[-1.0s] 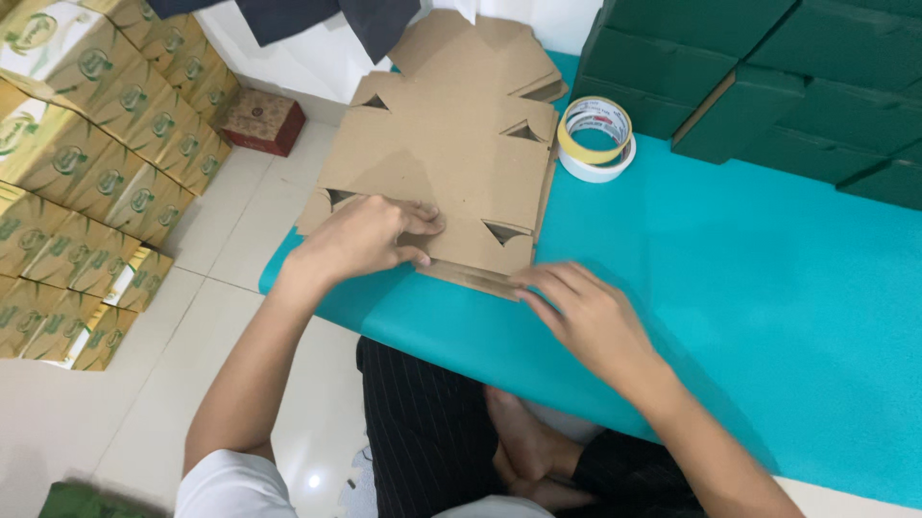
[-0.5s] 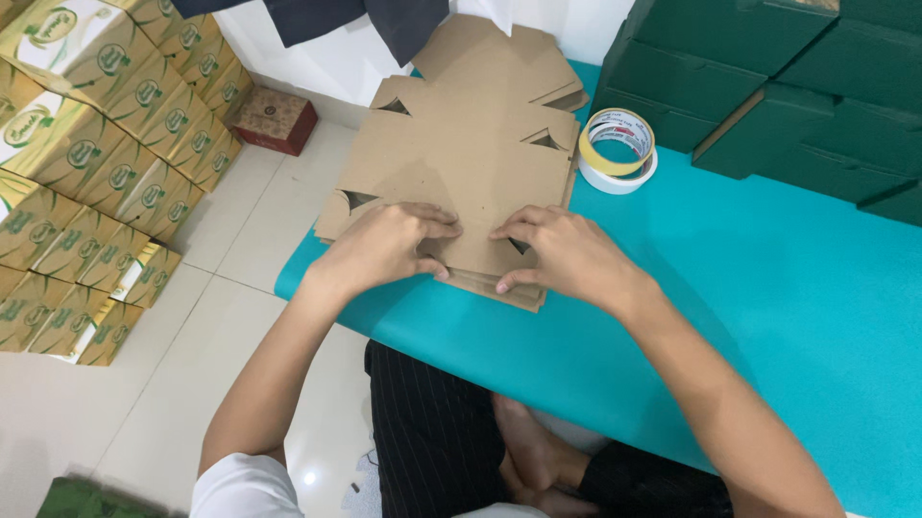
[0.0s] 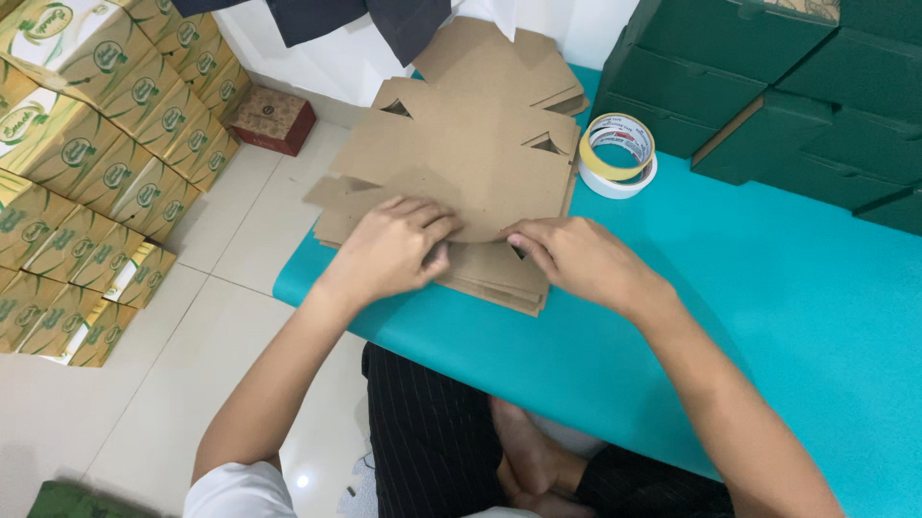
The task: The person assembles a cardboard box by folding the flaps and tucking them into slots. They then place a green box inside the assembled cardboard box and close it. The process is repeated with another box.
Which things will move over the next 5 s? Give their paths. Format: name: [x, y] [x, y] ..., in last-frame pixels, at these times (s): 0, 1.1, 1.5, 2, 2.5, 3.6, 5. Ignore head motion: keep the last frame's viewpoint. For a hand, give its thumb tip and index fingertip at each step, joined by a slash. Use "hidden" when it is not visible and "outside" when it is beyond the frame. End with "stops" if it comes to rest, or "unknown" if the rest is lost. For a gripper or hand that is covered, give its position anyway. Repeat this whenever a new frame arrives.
die-cut cardboard box blank, brown and green: [461, 160] [510, 264] [896, 317] [718, 322] [692, 311] [694, 307] [703, 360]
right hand: [508, 244]/[506, 244] outside/[563, 395] outside/[905, 487] [723, 482]/[691, 434] [711, 433]/[715, 405] [673, 461]/[678, 431] [765, 475]/[750, 464]

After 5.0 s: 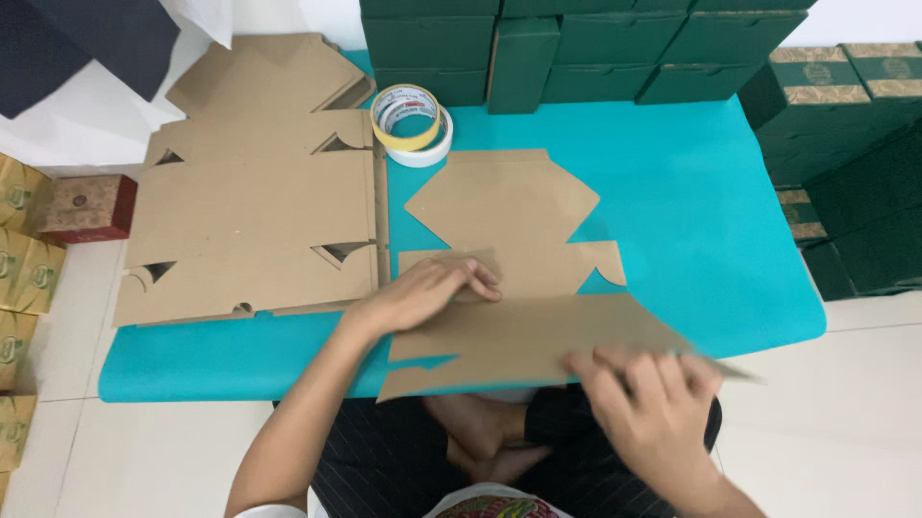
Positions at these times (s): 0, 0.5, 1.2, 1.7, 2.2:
die-cut cardboard box blank, brown and green: [516, 281] [522, 233] [510, 227] stops
left hand: [472, 263]/[492, 299] [468, 335]/[478, 302] [527, 349]/[506, 286] [517, 341]/[502, 287] [484, 338]/[470, 286]
right hand: [586, 359]/[574, 354] [549, 203]/[556, 175] [530, 226]/[542, 182] [521, 312]/[512, 287] [581, 314]/[573, 283]

